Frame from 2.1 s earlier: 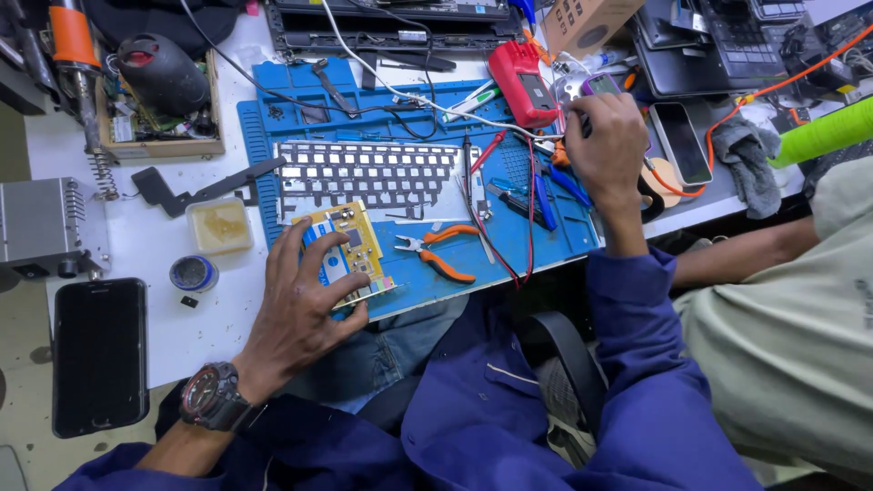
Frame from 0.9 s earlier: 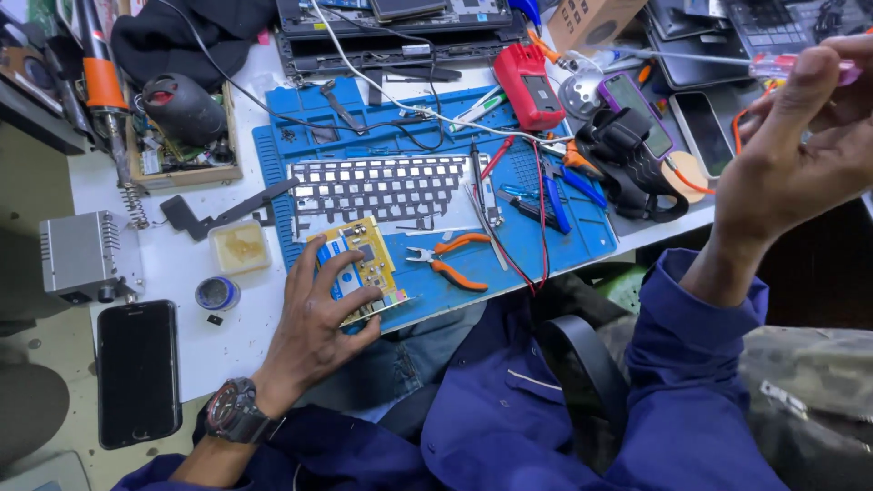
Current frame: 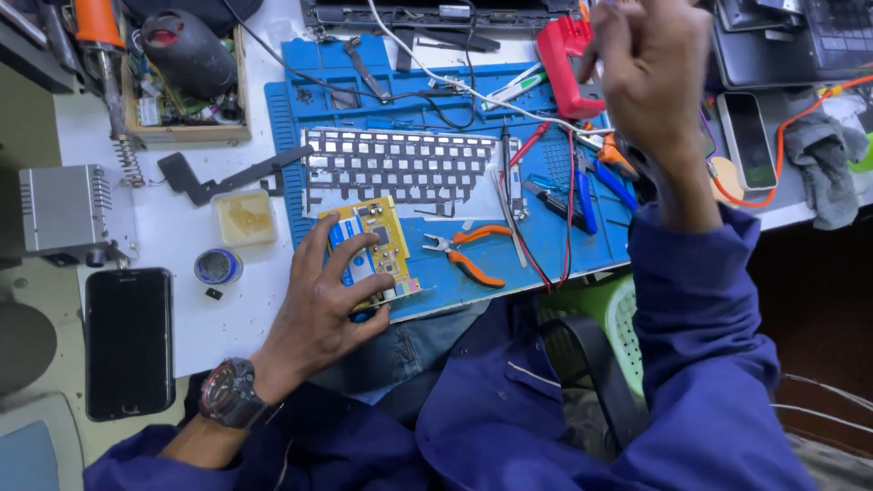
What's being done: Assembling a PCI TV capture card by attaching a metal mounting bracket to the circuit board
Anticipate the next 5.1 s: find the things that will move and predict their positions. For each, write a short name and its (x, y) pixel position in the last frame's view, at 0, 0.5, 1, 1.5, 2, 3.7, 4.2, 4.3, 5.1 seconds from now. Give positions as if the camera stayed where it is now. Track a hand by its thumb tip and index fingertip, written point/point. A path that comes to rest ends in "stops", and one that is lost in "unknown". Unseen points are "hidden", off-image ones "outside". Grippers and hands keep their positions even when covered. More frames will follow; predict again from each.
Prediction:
yellow PCI TV capture card: (368, 250) (371, 247) (372, 247) (367, 251) (390, 279) (423, 313) (413, 300) (411, 302) (409, 311)
long red-handled screwdriver: (600, 48) (550, 44) (557, 66) (506, 114) (445, 157) hidden hidden hidden outside
black and white keyboard backing sheet: (405, 172) (405, 172) (405, 172) (405, 172) (379, 171) hidden hidden hidden (786, 159)
left hand: (386, 305)/(387, 285) (387, 303)/(390, 283) (389, 301)/(393, 279) (389, 300)/(389, 284) (397, 335)/(405, 325) (426, 348)/(424, 351) (423, 352)/(417, 342) (422, 348)/(416, 340) (421, 380)/(427, 358)
right hand: outside/(595, 25) (545, 50)/(549, 36) (555, 63)/(536, 45) (490, 113)/(480, 97) (405, 170)/(410, 161) unknown

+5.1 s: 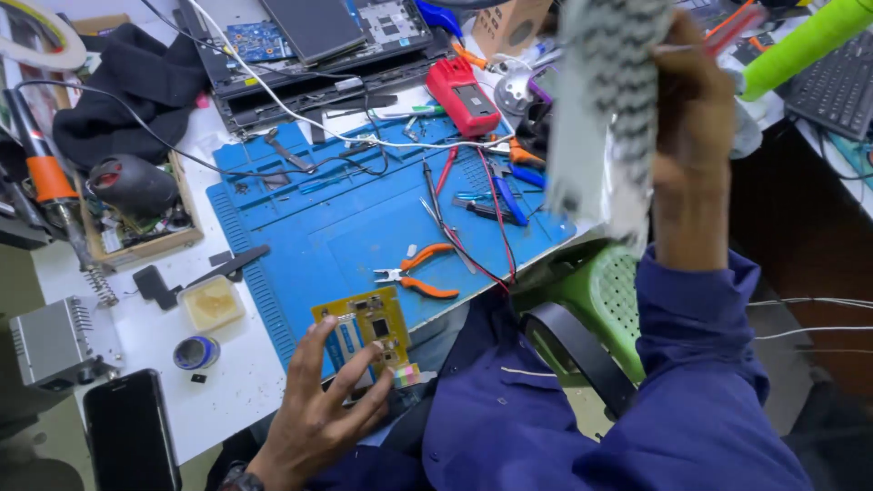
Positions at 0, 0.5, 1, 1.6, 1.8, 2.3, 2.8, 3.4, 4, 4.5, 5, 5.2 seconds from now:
yellow PCI TV capture card: (364, 338) (354, 343) (348, 343) (324, 330) (288, 325) (299, 320) (311, 322) stops
long red-handled screwdriver: (709, 44) (725, 55) (670, 83) (603, 174) (597, 176) (522, 223) (534, 155) (519, 100) hidden hidden (565, 87) (543, 90)
black and white keyboard backing sheet: (607, 116) (835, 28) hidden hidden hidden hidden hidden hidden hidden hidden hidden hidden
red multimeter with leads: (462, 97) (462, 97) (462, 97) (462, 97) (462, 97) (462, 97) (462, 97) (468, 101) (525, 69) (505, 80) (490, 89) (479, 89)
left hand: (393, 397)/(390, 374) (385, 399)/(384, 378) (382, 391)/(380, 372) (362, 374)/(359, 361) (342, 368)/(334, 359) (329, 356)/(329, 351) (340, 364)/(334, 351) (341, 368)/(332, 352) stops
right hand: (646, 58)/(640, 37) (764, 10)/(757, 10) (716, 3)/(692, 27) (543, 173)/(564, 159) (547, 170)/(557, 162) (507, 222)/(485, 216) (486, 154)/(471, 135) (450, 118)/(468, 82) (454, 88)/(483, 92) unknown

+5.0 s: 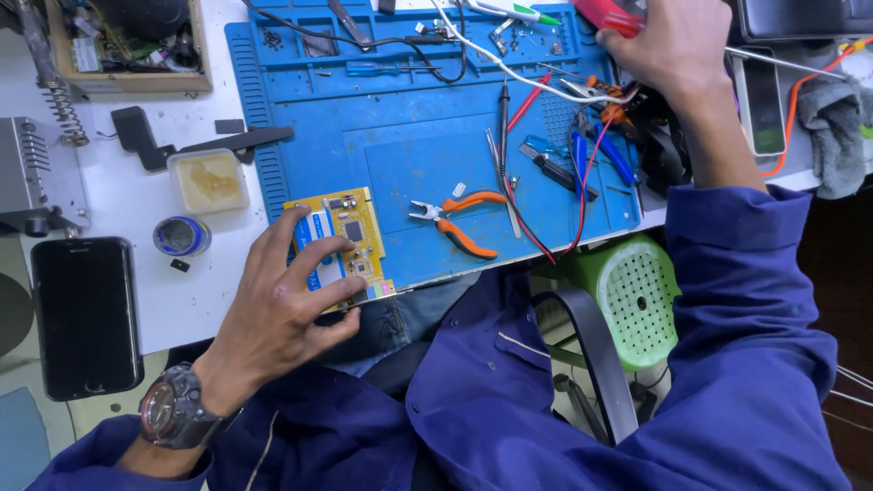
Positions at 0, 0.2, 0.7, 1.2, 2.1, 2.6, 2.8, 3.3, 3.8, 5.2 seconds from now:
long red-handled screwdriver: (716, 46) (709, 41) (519, 69) (546, 54) (489, 73) (478, 64) (478, 63) (472, 67) (439, 65) (374, 449)
left hand: (356, 305)/(359, 284) (355, 304)/(358, 283) (358, 306)/(357, 284) (356, 296)/(350, 278) (356, 288)/(351, 273) (350, 288)/(347, 274) (351, 288)/(348, 274) (352, 289)/(349, 275) (365, 305)/(369, 278) (415, 438)/(395, 359)
right hand: (603, 31)/outside (593, 8)/outside (423, 66)/(405, 57) outside (416, 74)/(396, 62) (407, 79)/(397, 57) (411, 79)/(401, 62) (404, 64)/(372, 48) (369, 127)/(345, 117) (468, 433)/(445, 423)

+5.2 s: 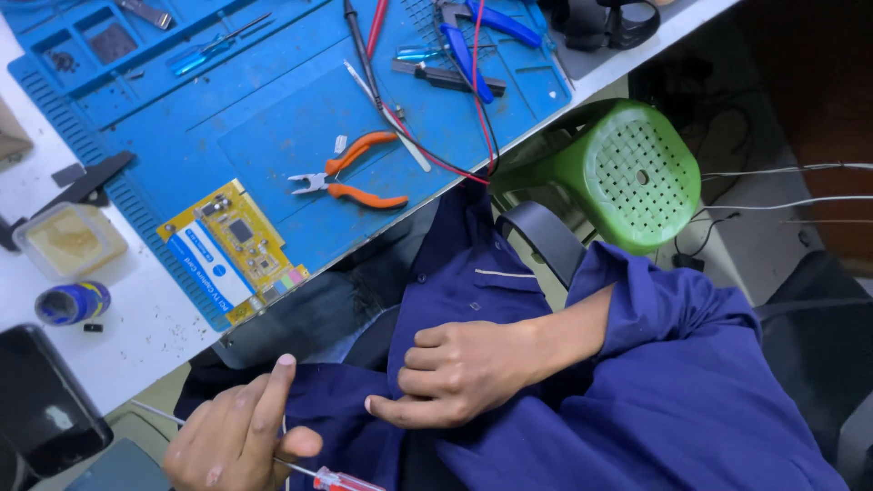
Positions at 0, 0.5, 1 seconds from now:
long red-handled screwdriver: (273, 458) (259, 430) (211, 388)
left hand: (314, 435)/(291, 357) (315, 394)/(267, 338) (263, 330)/(229, 318)
right hand: (399, 402)/(370, 400) (406, 369)/(373, 364) (391, 332)/(366, 329)

